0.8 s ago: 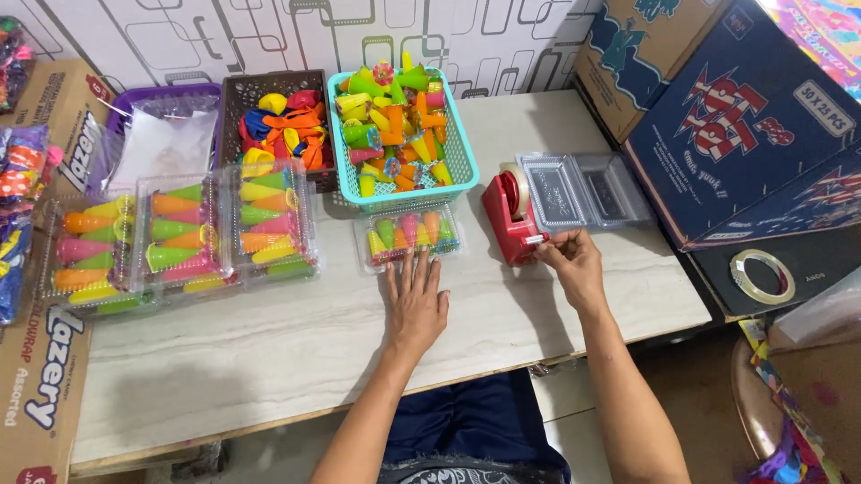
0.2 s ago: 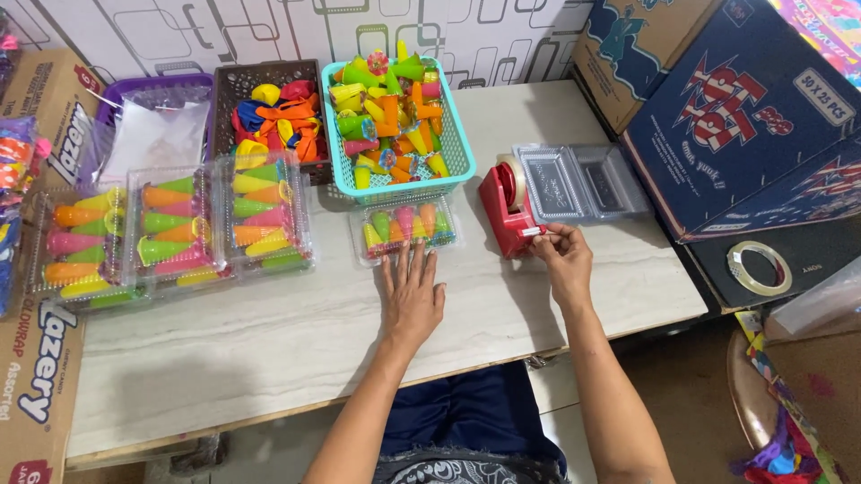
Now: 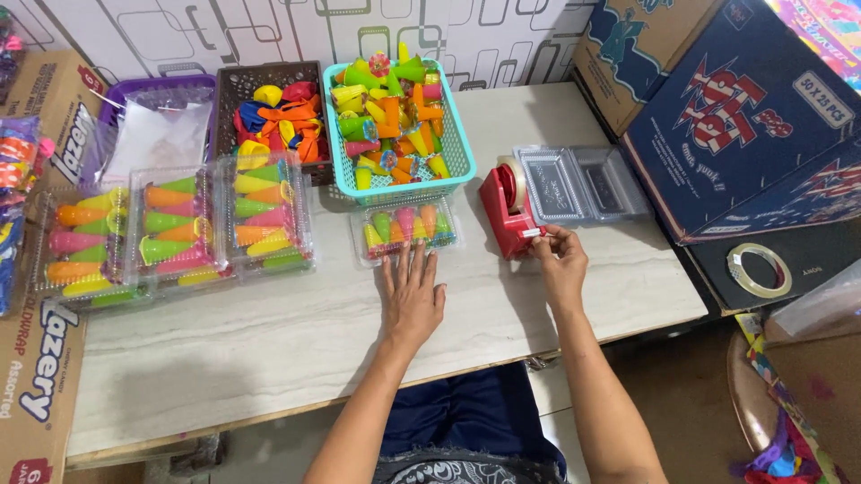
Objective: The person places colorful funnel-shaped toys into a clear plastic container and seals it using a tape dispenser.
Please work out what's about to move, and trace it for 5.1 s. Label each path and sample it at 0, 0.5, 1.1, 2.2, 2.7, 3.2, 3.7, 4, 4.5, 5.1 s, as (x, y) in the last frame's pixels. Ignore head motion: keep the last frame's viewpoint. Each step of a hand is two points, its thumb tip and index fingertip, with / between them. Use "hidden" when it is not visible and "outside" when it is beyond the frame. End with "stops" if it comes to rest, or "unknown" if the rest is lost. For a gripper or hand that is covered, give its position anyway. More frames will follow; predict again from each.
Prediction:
left hand: (442, 286)/(435, 255) (443, 287)/(434, 255) (439, 285)/(431, 256) (447, 265)/(441, 248) (436, 266)/(440, 246) (439, 256)/(442, 254) stops
right hand: (536, 239)/(546, 228) (539, 238)/(548, 227) (478, 259)/(487, 246) (467, 246)/(474, 230) (460, 249)/(467, 235) (460, 249)/(468, 235) (457, 248)/(467, 233) (458, 249)/(466, 235) (468, 250)/(475, 243) (468, 251)/(473, 248)

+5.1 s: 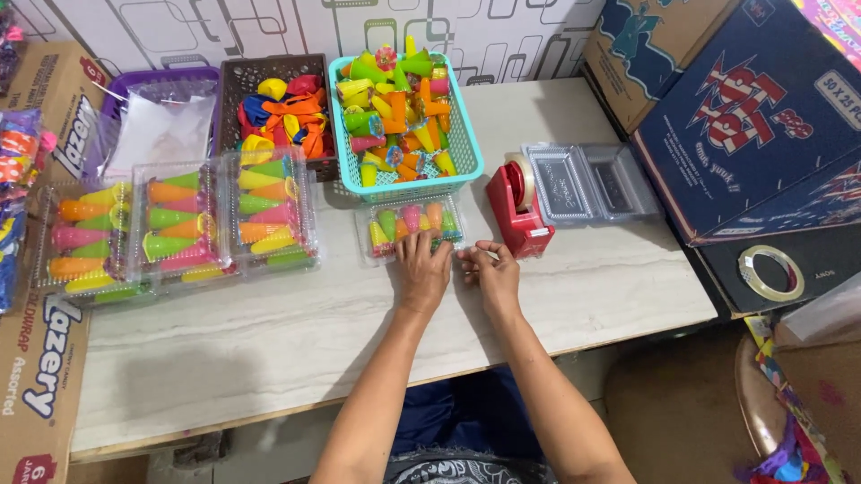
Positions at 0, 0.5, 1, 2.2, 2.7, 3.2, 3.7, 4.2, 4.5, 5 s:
clear plastic container of colorful cone toys: (412, 225) (412, 225) (412, 225) (410, 221) (413, 224) (418, 243) (326, 312) (140, 376) (115, 387) (91, 389)
left hand: (448, 251)/(448, 252) (448, 251)/(448, 252) (448, 251)/(448, 252) (379, 233)/(364, 210) (361, 237)/(349, 223) (373, 261)/(375, 260) (289, 359)/(287, 353) (127, 445)/(122, 444) (112, 455)/(109, 461) (89, 459)/(53, 479)
right hand: (473, 249)/(479, 245) (469, 246)/(481, 244) (464, 245)/(479, 241) (453, 221)/(466, 202) (471, 229)/(467, 213) (478, 237)/(471, 225) (399, 272)/(390, 262) (209, 306)/(198, 288) (176, 316)/(165, 299) (177, 319)/(170, 306)

